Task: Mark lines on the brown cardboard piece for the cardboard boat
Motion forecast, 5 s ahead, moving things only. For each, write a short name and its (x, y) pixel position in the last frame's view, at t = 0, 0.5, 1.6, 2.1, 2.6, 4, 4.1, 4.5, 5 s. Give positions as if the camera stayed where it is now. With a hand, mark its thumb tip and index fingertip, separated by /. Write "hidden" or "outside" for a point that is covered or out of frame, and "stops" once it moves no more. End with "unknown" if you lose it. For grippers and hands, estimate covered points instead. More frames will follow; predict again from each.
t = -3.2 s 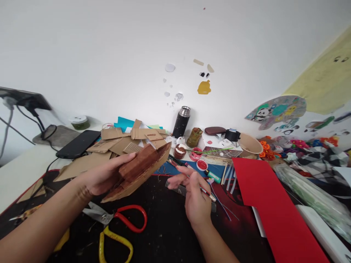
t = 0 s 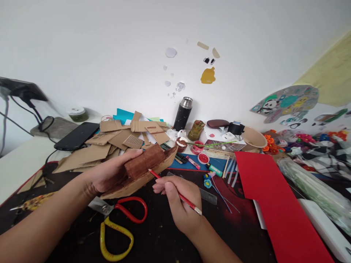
red pencil: (175, 191) (180, 188) (182, 187) (175, 193) (174, 194) (179, 190) (180, 190) (183, 187) (183, 185)
right hand: (166, 181)/(153, 184) (172, 176)/(159, 178) (175, 174)/(161, 177) (166, 184)/(152, 187) (164, 185)/(150, 188) (172, 179)/(158, 183) (171, 179)/(158, 183) (176, 175)/(161, 178) (176, 174)/(162, 177)

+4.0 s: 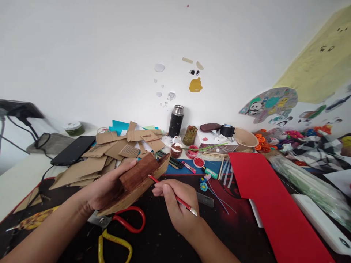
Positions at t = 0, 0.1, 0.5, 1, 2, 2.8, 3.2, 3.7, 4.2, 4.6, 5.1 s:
right hand: (164, 185)/(152, 190) (164, 184)/(152, 190) (168, 180)/(155, 185) (168, 179)/(156, 184) (163, 186)/(151, 192) (163, 185)/(151, 191) (165, 185)/(152, 188) (160, 190)/(149, 193) (162, 187)/(150, 189) (164, 184)/(152, 186) (157, 191)/(147, 195)

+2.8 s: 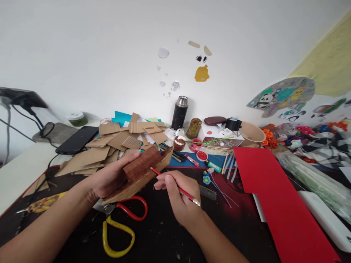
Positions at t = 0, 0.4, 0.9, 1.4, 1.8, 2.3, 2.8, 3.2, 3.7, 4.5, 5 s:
right hand: (166, 176)/(154, 181) (167, 176)/(154, 179) (162, 181)/(151, 183) (164, 178)/(152, 180) (167, 175)/(155, 177) (160, 182)/(149, 185) (163, 179)/(151, 182) (167, 174)/(154, 175) (170, 171)/(157, 173) stops

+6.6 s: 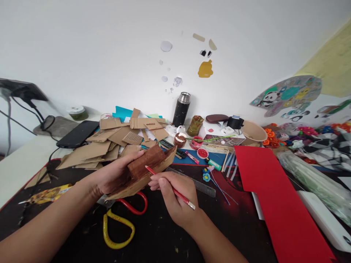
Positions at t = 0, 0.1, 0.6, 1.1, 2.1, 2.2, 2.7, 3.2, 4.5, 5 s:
red pencil: (170, 187) (170, 188) (169, 188) (184, 177) (181, 177) (181, 177) (186, 175) (185, 176) (185, 176) (189, 174)
left hand: (146, 152)/(157, 164) (146, 152)/(157, 164) (146, 152)/(157, 163) (144, 148)/(156, 162) (145, 150)/(155, 163) (145, 150)/(155, 163) (145, 149)/(156, 162) (145, 149)/(156, 162) (145, 148)/(154, 160) (143, 146)/(153, 156)
right hand: (159, 180)/(149, 181) (159, 181)/(148, 182) (158, 180)/(147, 182) (179, 164)/(164, 167) (175, 165)/(161, 168) (175, 165)/(161, 168) (181, 164)/(167, 166) (179, 164)/(166, 166) (180, 163)/(167, 167) (185, 160)/(170, 163)

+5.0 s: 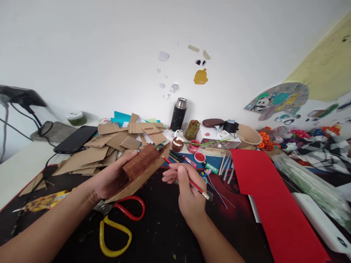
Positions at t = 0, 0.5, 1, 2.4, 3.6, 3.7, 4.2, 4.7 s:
cardboard boat hull: (141, 179) (148, 171) (158, 181) (167, 197) (161, 169) (161, 167) (157, 164) (153, 160)
creased brown cardboard piece: (141, 161) (140, 157) (149, 171) (159, 182) (150, 158) (150, 158) (120, 125) (90, 118)
red pencil: (185, 178) (184, 167) (188, 166) (189, 170) (172, 174) (172, 174) (175, 174) (170, 168)
left hand: (140, 150)/(151, 160) (139, 150)/(147, 155) (148, 163)/(155, 167) (149, 196)/(160, 158) (150, 171)/(146, 135) (150, 171)/(145, 134) (127, 139)/(109, 115) (96, 118)/(97, 111)
right hand: (181, 164)/(168, 167) (179, 158)/(170, 161) (183, 159)/(173, 154) (177, 157)/(165, 155) (156, 171)/(155, 162) (156, 171)/(154, 162) (160, 168)/(156, 165) (156, 161)/(153, 163)

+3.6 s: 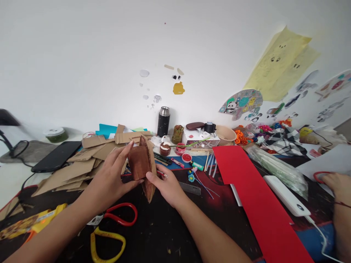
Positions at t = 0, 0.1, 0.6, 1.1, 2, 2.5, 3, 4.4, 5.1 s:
cardboard boat hull: (150, 171) (150, 170) (144, 167) (138, 164) (117, 144) (119, 145) (123, 140) stops
creased brown cardboard piece: (139, 162) (139, 162) (108, 135) (78, 131) (74, 129) (85, 133) (137, 158) (141, 162) (135, 165)
red pencil: (161, 173) (161, 174) (163, 173) (159, 168) (133, 144) (146, 159) (166, 164) (173, 163) (165, 168)
left hand: (140, 175)/(133, 141) (140, 175)/(132, 141) (115, 146)/(96, 127) (85, 129)/(83, 124) (78, 130)/(81, 125) (100, 138)/(98, 129) (139, 170)/(128, 143) (132, 164)/(132, 159) (130, 165)/(122, 162)
right hand: (145, 172)/(144, 166) (145, 171)/(144, 166) (149, 168)/(145, 169) (145, 163)/(143, 168) (122, 142)/(125, 147) (133, 151)/(134, 161) (156, 153)/(152, 162) (157, 155)/(160, 161) (150, 163)/(158, 169)

